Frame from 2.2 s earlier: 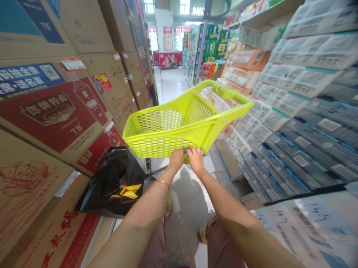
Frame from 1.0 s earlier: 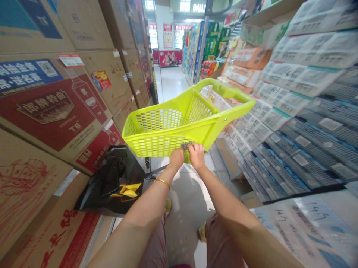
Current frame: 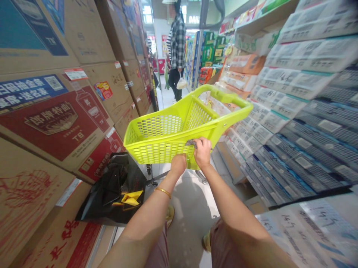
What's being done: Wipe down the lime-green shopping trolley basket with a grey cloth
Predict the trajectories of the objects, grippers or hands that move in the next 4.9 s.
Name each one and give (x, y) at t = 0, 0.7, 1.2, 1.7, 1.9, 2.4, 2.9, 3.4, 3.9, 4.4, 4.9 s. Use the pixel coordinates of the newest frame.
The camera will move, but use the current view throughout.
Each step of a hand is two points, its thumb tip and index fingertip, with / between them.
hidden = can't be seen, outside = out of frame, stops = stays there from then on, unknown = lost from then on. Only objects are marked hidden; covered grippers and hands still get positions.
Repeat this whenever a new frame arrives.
grey cloth: (192, 143) (192, 145) (193, 134) (195, 138) (197, 136) (198, 136) (198, 137) (195, 136) (207, 122) (196, 129) (194, 130)
left hand: (184, 158)/(184, 159) (184, 147)/(182, 145) (186, 146)/(185, 149) (188, 145)/(186, 150) (190, 145)/(187, 151) (190, 145)/(188, 150) (190, 145)/(189, 151) (191, 145)/(189, 151) (186, 137)/(185, 137) (186, 138)/(185, 139) (184, 137)/(184, 141)
right hand: (198, 146)/(192, 140) (198, 150)/(194, 144) (200, 141)/(194, 134) (201, 144)/(195, 138) (203, 141)/(197, 136) (205, 140)/(198, 134) (204, 140)/(198, 135) (203, 141)/(197, 135) (213, 128)/(207, 120) (203, 134)/(197, 128) (200, 135)/(194, 129)

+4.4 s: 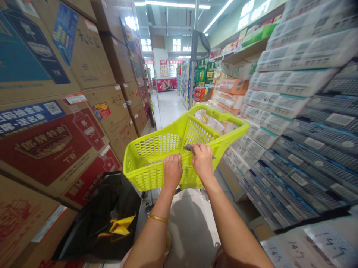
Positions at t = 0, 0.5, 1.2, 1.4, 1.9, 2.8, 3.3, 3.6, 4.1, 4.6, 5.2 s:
grey cloth: (190, 148) (188, 149) (191, 147) (184, 150) (184, 151) (177, 155) (193, 147) (174, 155) (190, 148) (169, 157) (173, 155)
left hand: (180, 157)/(180, 158) (178, 157)/(179, 160) (177, 157)/(178, 159) (177, 156)/(178, 159) (177, 157)/(178, 160) (167, 160)/(168, 164) stops
right hand: (197, 153)/(191, 147) (194, 154)/(188, 148) (196, 154)/(190, 147) (189, 156)/(183, 150) (189, 156)/(184, 150) (182, 160)/(177, 154) (198, 153)/(193, 147) (178, 161)/(173, 155) (194, 154)/(189, 147) (174, 162)/(169, 156) (177, 161)/(172, 155)

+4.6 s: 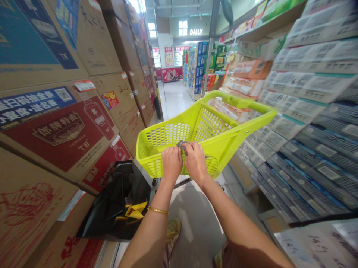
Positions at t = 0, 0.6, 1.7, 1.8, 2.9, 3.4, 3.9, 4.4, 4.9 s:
grey cloth: (182, 145) (186, 144) (182, 147) (182, 146) (192, 142) (178, 148) (195, 142) (181, 147) (184, 146)
right hand: (187, 151)/(182, 145) (191, 150)/(185, 143) (184, 151)/(181, 146) (187, 151)/(183, 145) (199, 149)/(193, 142) (184, 155)/(179, 148) (200, 148)/(195, 141) (186, 153)/(181, 147) (190, 153)/(184, 146)

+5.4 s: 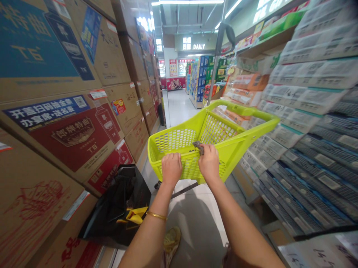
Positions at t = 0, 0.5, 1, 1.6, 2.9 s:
grey cloth: (199, 146) (183, 153) (193, 149) (178, 155) (180, 155)
left hand: (180, 156)/(179, 160) (180, 156)/(179, 160) (171, 156)/(170, 162) stops
right hand: (203, 154)/(199, 146) (186, 157)/(180, 153) (196, 153)/(194, 147) (182, 159)/(177, 154) (186, 160)/(179, 154)

